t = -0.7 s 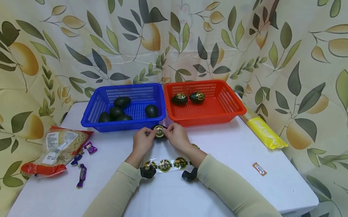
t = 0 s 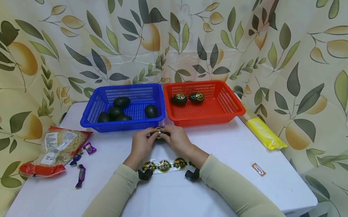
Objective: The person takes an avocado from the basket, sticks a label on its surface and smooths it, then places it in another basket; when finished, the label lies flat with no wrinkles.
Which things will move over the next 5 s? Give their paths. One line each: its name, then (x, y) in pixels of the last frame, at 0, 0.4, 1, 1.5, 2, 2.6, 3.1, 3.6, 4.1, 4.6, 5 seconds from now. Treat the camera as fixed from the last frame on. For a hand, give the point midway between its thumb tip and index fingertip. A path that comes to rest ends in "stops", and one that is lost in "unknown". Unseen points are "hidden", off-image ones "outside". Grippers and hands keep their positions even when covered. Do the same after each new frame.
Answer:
dark green avocado: (159, 134) (159, 134) (158, 134) (161, 134) (181, 140) (211, 93) (212, 93) (208, 97) (212, 100) stops
round gold and black label: (159, 132) (159, 131) (157, 130) (161, 131) (180, 138) (212, 90) (212, 91) (207, 96) (209, 96) stops
left hand: (164, 131) (164, 134) (162, 133) (162, 133) (172, 128) (183, 119) (182, 119) (182, 119) (172, 126) (106, 121) (93, 121)
right hand: (166, 132) (167, 131) (162, 132) (165, 134) (183, 139) (216, 92) (217, 94) (215, 99) (202, 91) (167, 91) (150, 100)

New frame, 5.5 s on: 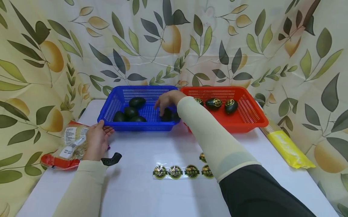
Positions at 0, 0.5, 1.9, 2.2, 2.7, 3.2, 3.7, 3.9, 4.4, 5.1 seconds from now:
dark green avocado: (166, 115) (168, 115) (176, 144) (172, 140) (171, 136) (171, 138) stops
round gold and black label: (204, 157) (204, 157) (204, 157) (204, 157) (204, 157) (204, 157) (204, 157) (204, 157) (207, 158) (179, 142)
left hand: (109, 120) (109, 120) (110, 122) (110, 121) (112, 123) (166, 149) (202, 168) (204, 168) (205, 167) (183, 146)
right hand: (163, 112) (167, 117) (182, 144) (179, 141) (179, 136) (178, 138) (206, 148) (212, 157) (219, 158) (191, 141)

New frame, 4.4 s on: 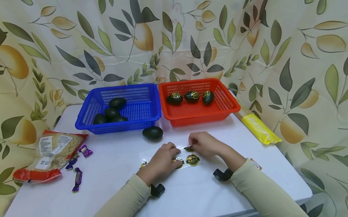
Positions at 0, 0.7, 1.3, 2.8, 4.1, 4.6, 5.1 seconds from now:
dark green avocado: (153, 133) (153, 133) (153, 133) (154, 135) (154, 136) (159, 137) (186, 112)
round gold and black label: (189, 148) (161, 135) (153, 129) (154, 132) (153, 132) (161, 134) (191, 107)
left hand: (187, 156) (165, 138) (157, 132) (158, 131) (158, 137) (158, 135) (176, 125)
right hand: (199, 146) (172, 132) (165, 130) (161, 131) (159, 131) (164, 137) (193, 110)

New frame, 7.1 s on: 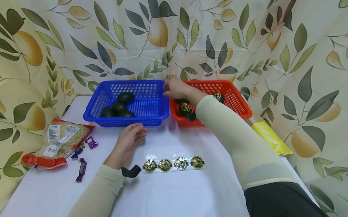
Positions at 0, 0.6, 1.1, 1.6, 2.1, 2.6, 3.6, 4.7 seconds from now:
dark green avocado: (126, 115) (126, 115) (126, 115) (127, 114) (127, 111) (143, 107) (160, 133) (160, 132)
left hand: (148, 125) (96, 119) (98, 119) (97, 119) (98, 119) (98, 119) (98, 120) (140, 146)
right hand: (170, 93) (135, 107) (131, 114) (132, 117) (129, 111) (149, 107) (168, 133) (174, 140)

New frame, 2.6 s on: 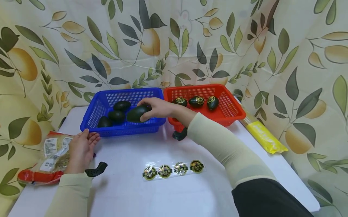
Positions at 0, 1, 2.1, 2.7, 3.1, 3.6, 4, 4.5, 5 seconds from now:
dark green avocado: (139, 113) (157, 138) (157, 137) (157, 137) (157, 137) (157, 137) (157, 137) (157, 137) (160, 140)
round gold and black label: (150, 173) (150, 173) (150, 173) (150, 173) (149, 175) (160, 152) (160, 139) (158, 134) (160, 137)
left hand: (94, 128) (95, 129) (138, 152) (153, 173) (153, 173) (161, 156) (161, 142) (160, 136) (163, 140)
right hand: (145, 113) (165, 138) (171, 144) (156, 172) (156, 171) (167, 148) (171, 137) stops

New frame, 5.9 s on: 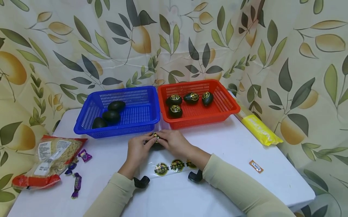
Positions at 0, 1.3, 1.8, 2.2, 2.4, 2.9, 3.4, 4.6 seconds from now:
dark green avocado: (156, 140) (172, 139) (189, 114) (192, 97) (191, 98) (191, 108) stops
round gold and black label: (156, 137) (174, 137) (194, 110) (194, 94) (192, 95) (190, 105) stops
left hand: (162, 137) (165, 133) (179, 121) (179, 121) (178, 121) (178, 121) (177, 122) (97, 128)
right hand: (163, 137) (176, 138) (195, 113) (198, 97) (197, 96) (195, 105) (191, 104) (122, 104)

